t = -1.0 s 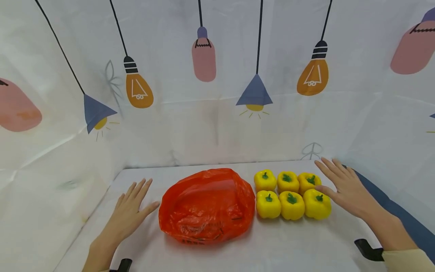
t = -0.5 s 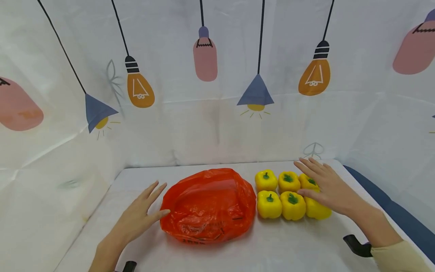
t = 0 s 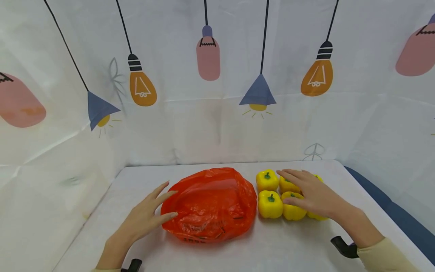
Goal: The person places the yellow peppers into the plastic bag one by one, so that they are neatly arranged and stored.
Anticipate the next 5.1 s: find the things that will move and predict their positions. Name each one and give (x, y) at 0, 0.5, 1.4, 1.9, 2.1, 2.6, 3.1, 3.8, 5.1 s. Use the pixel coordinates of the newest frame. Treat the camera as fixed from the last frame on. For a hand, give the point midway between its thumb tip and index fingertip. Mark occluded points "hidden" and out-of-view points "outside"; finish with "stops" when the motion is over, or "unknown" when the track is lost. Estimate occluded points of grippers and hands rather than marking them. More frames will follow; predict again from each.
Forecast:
yellow bell pepper: (271, 205) (271, 205) (270, 200) (264, 184) (259, 180) (241, 185) (228, 190) (211, 193) (196, 193)
right hand: (281, 188) (271, 204) (268, 201) (262, 186) (257, 183) (240, 186) (225, 193) (206, 195) (192, 194)

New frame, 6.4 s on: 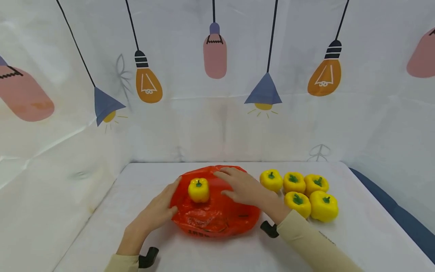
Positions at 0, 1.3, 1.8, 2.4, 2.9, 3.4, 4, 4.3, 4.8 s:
yellow bell pepper: (271, 181) (271, 181) (271, 182) (265, 173) (251, 164) (229, 176) (219, 188) stops
right hand: (219, 186) (267, 179) (271, 181) (263, 172) (250, 164) (230, 176) (218, 187) stops

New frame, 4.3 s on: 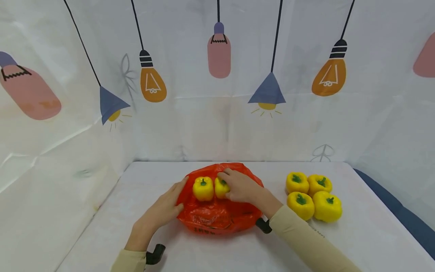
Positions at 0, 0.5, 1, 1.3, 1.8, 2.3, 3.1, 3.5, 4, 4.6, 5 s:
yellow bell pepper: (297, 183) (297, 183) (297, 183) (297, 183) (297, 183) (297, 183) (297, 183) (286, 176) (264, 173) (241, 193) (243, 196)
right hand: (220, 188) (221, 187) (229, 183) (238, 180) (259, 174) (288, 177) (293, 184) (282, 177) (259, 173) (238, 193) (239, 195)

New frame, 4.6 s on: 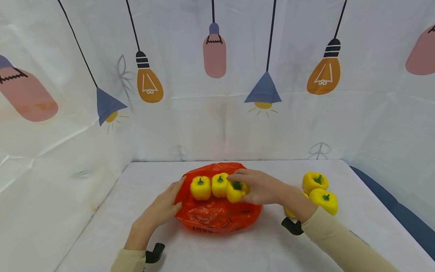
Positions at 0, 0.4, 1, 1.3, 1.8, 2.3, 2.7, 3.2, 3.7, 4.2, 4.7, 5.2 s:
yellow bell pepper: (237, 190) (239, 193) (238, 182) (238, 174) (238, 180) stops
right hand: (235, 191) (237, 193) (239, 182) (240, 174) (239, 178) (239, 182) (242, 182) (247, 180) (257, 181) (273, 196) (290, 206) (289, 206)

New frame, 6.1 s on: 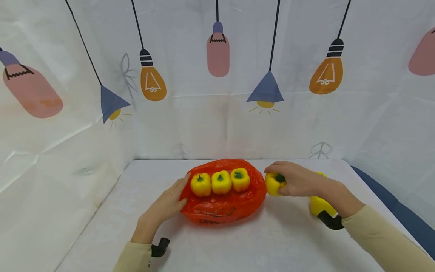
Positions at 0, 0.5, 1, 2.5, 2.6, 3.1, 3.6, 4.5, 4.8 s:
yellow bell pepper: (276, 184) (249, 183) (227, 195) (198, 201) stops
right hand: (273, 185) (246, 183) (222, 196) (197, 210) (197, 210) (198, 206) (218, 192) (270, 176) (283, 180)

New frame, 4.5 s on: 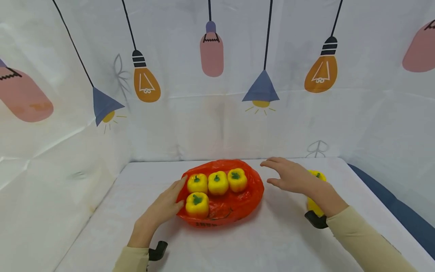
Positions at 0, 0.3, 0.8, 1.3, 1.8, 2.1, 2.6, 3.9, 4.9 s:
yellow bell pepper: (316, 205) (316, 205) (316, 205) (316, 205) (318, 199) (314, 199) (301, 195) (243, 185) (219, 202)
right hand: (267, 176) (280, 179) (303, 188) (315, 195) (314, 203) (311, 203) (301, 196) (240, 184) (217, 202)

